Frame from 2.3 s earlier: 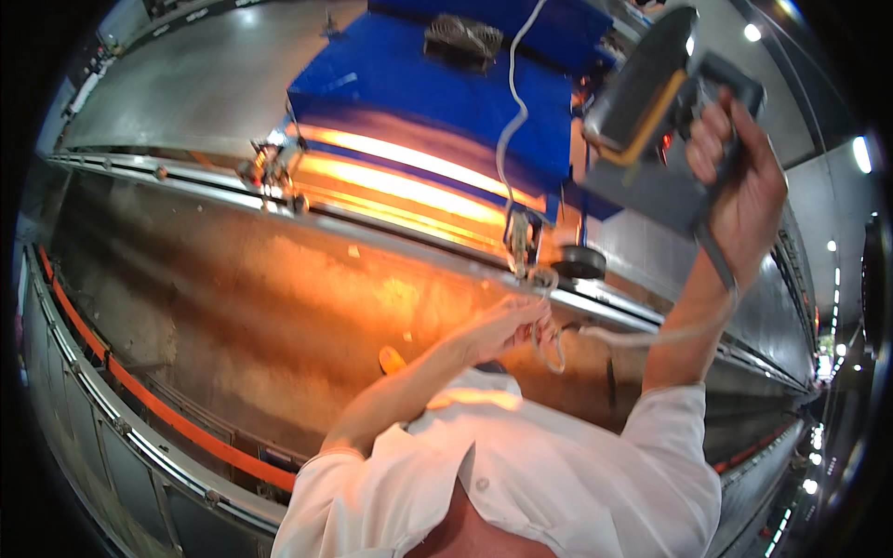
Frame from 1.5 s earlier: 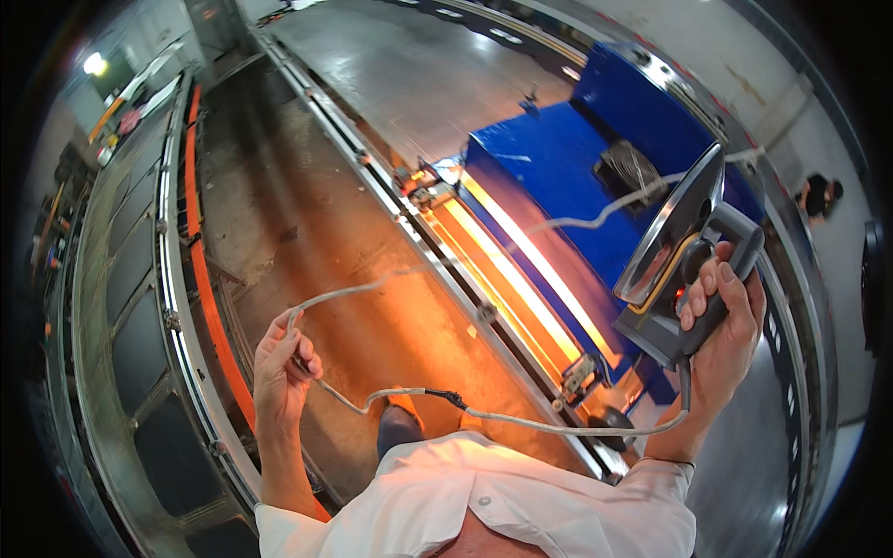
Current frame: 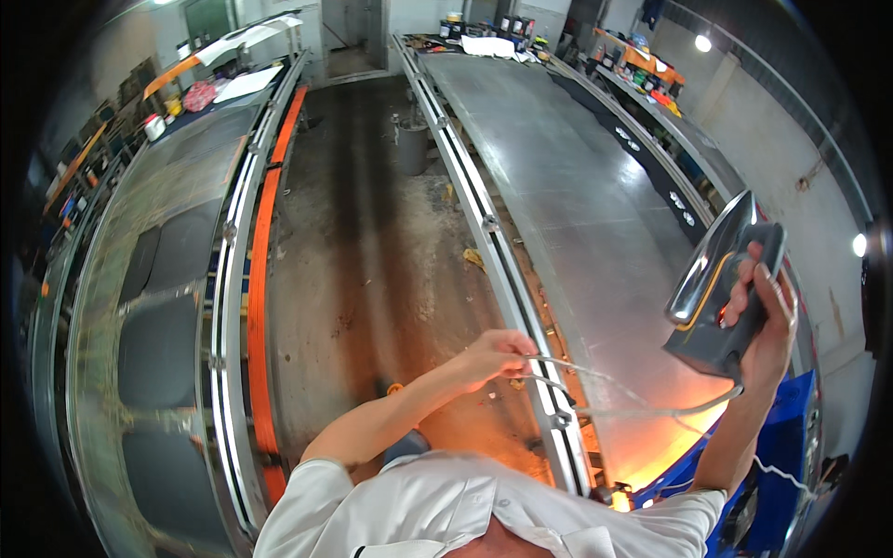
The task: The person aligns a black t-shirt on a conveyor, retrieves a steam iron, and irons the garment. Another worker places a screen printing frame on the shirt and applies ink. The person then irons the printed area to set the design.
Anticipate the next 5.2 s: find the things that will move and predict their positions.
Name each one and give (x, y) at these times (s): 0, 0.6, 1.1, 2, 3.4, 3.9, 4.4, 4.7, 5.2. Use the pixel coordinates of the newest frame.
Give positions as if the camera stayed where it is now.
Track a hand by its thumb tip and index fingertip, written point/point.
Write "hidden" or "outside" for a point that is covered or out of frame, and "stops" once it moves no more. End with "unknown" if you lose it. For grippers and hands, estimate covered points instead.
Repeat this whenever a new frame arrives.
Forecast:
grey steam iron with cord: (723, 286) (554, 32) (496, 65) (482, 66) (445, 26) (447, 26) (448, 23) (444, 31) (436, 27)
left hand: (522, 366)/(529, 361) (381, 171)/(388, 176) (306, 256)/(309, 259) (300, 154)/(300, 159) (435, 30)/(441, 28) (451, 28)/(456, 29) (443, 23)/(448, 22) (436, 29)/(441, 27) (423, 26)/(428, 25)
right hand: (762, 262)/(750, 241) (554, 13)/(556, 19) (499, 57)/(502, 58) (485, 64)/(487, 62) (444, 31)/(451, 33) (448, 22)/(454, 26) (509, 49)/(516, 51) (588, 68)/(601, 59) (608, 82)/(631, 75)

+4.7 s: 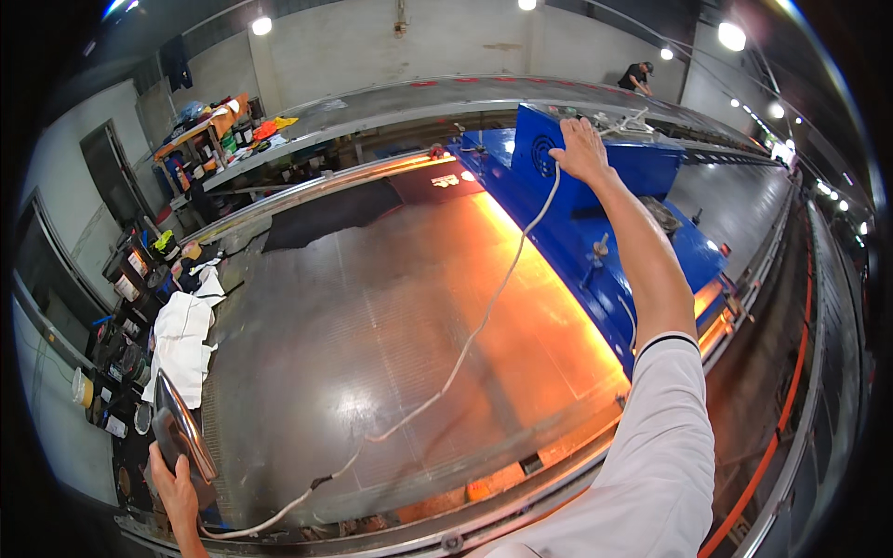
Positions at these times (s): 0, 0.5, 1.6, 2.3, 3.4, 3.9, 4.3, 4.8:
grey steam iron with cord: (181, 439) (181, 460) (206, 435) (350, 258) hidden hidden hidden hidden
left hand: (178, 462)/(165, 442) (191, 510)/(177, 489) (248, 457)/(234, 447) outside outside outside outside outside
right hand: (550, 152)/(560, 124) (503, 142)/(504, 105) (218, 440)/(245, 435) (355, 269)/(368, 263) unknown

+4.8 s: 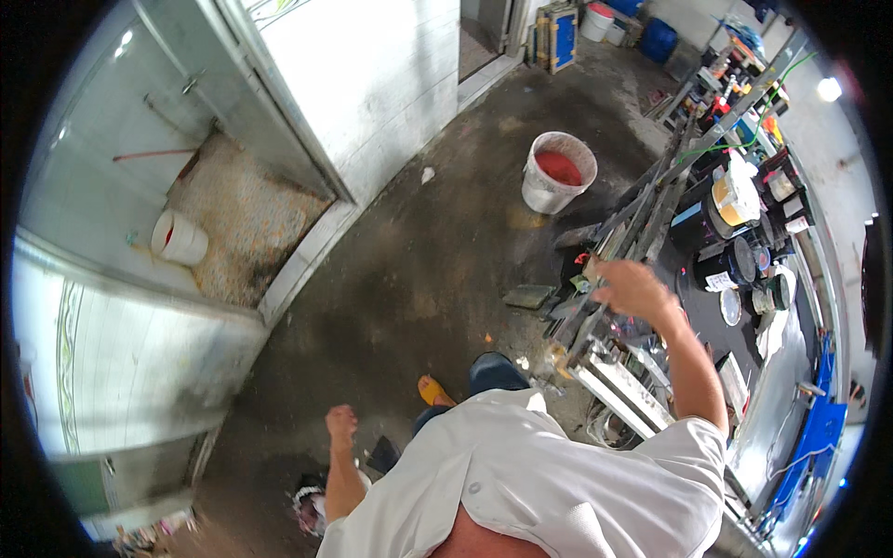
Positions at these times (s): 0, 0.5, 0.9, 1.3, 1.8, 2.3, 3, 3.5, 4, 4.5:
left hand: (348, 408)/(351, 408) (339, 317)/(343, 316) (370, 216)/(369, 219) (416, 106)/(415, 110) (499, 79)/(493, 82) (549, 66)/(543, 69) (625, 85)/(620, 87) (676, 126)/(674, 130) (724, 165)/(721, 166) (736, 181)/(733, 179)
right hand: (596, 295)/(604, 278) (498, 263)/(503, 259) (493, 216)/(498, 221) (520, 193)/(515, 207) (568, 110)/(564, 119) (565, 126)/(560, 131) (653, 104)/(650, 111) (682, 130)/(676, 133) (732, 169)/(727, 173) (781, 208)/(776, 213)

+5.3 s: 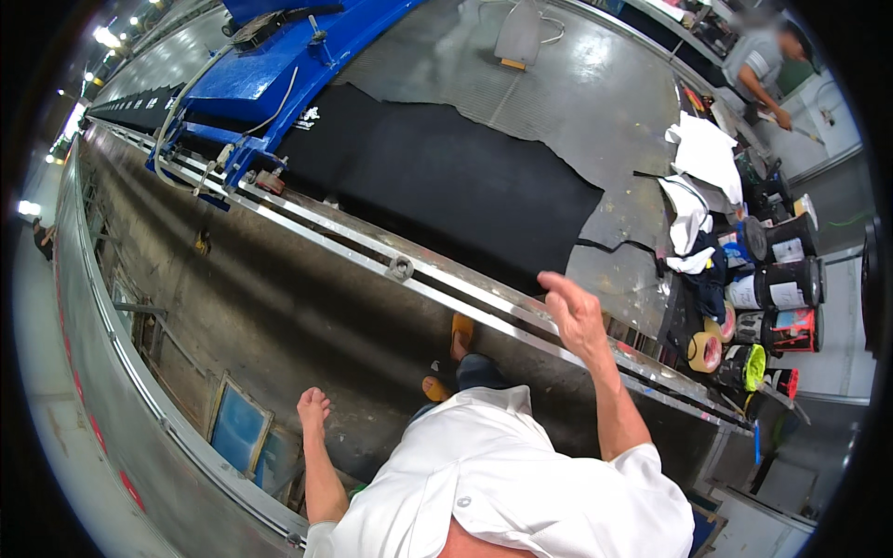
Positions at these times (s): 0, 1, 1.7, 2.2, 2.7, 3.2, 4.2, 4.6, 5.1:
left hand: (318, 391)/(319, 391) (352, 209)/(352, 183) (429, 214)/(432, 179) (417, 173)/(417, 143) (435, 199)/(438, 165) (412, 193)/(413, 161) (375, 240)/(378, 204) (364, 236)/(369, 210) (334, 196)/(331, 191)
right hand: (549, 295)/(546, 279) (432, 195)/(453, 164) (462, 247)/(480, 210) (515, 220)/(538, 195) (485, 189)/(506, 166) (410, 218)/(424, 183) (398, 250)/(405, 221) (391, 180)/(413, 153) (340, 222)/(354, 197)

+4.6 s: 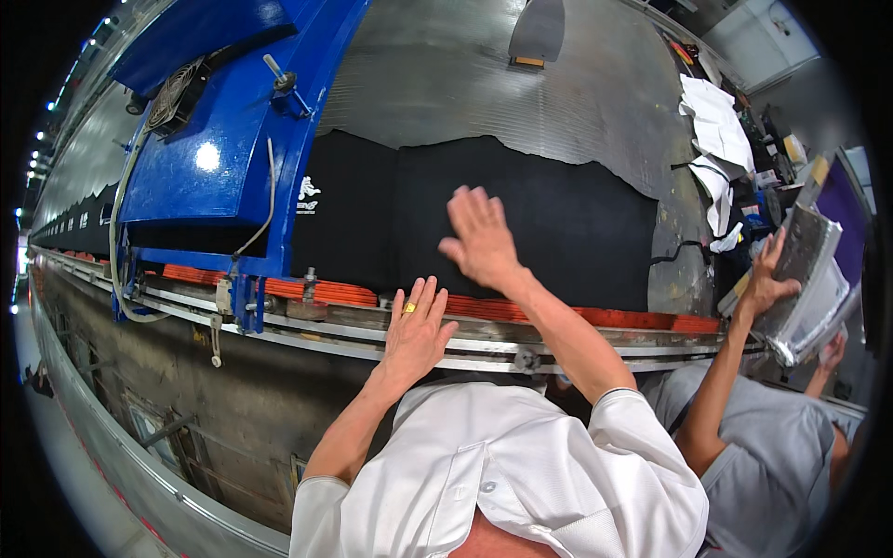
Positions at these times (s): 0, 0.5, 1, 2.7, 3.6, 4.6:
grey steam iron with cord: (536, 31) (536, 31) (536, 31) (538, 104) (545, 215) (519, 214)
left hand: (450, 324)/(441, 292) (388, 287)/(379, 281) (375, 275)/(370, 277) (355, 316)/(354, 306) (385, 317)/(375, 299) (387, 322)/(379, 308)
right hand: (444, 244)/(457, 202) (418, 321)/(419, 285) (424, 178)/(419, 171) (536, 98)/(554, 86) (544, 228)/(562, 209) (518, 231)/(543, 212)

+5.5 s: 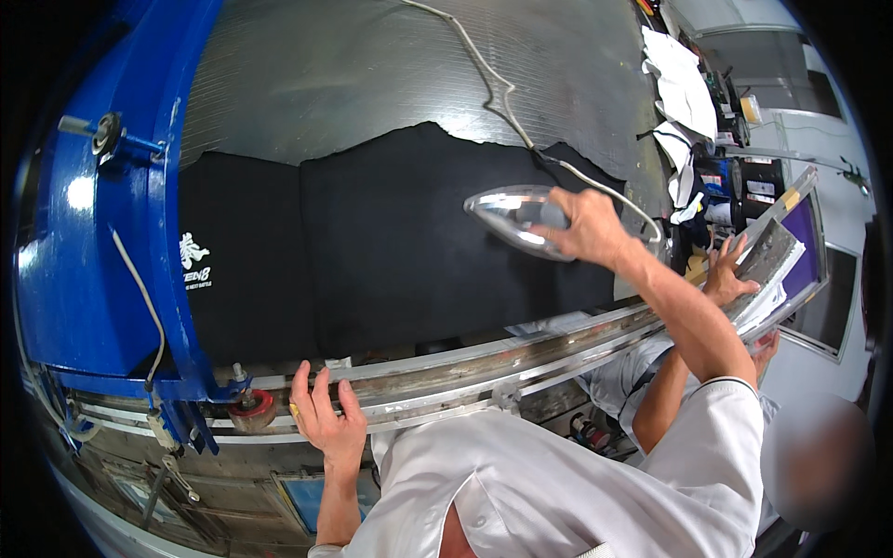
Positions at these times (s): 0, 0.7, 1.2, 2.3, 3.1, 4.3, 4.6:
grey steam iron with cord: (527, 220) (539, 256) (539, 231) (454, 226) (454, 282) (547, 191) (533, 257)
right hand: (531, 233)/(554, 214) (546, 282)/(561, 257) (549, 249)/(566, 228) (461, 241)/(489, 211) (455, 302)/(478, 267) (551, 206)/(570, 188) (540, 277)/(558, 252)

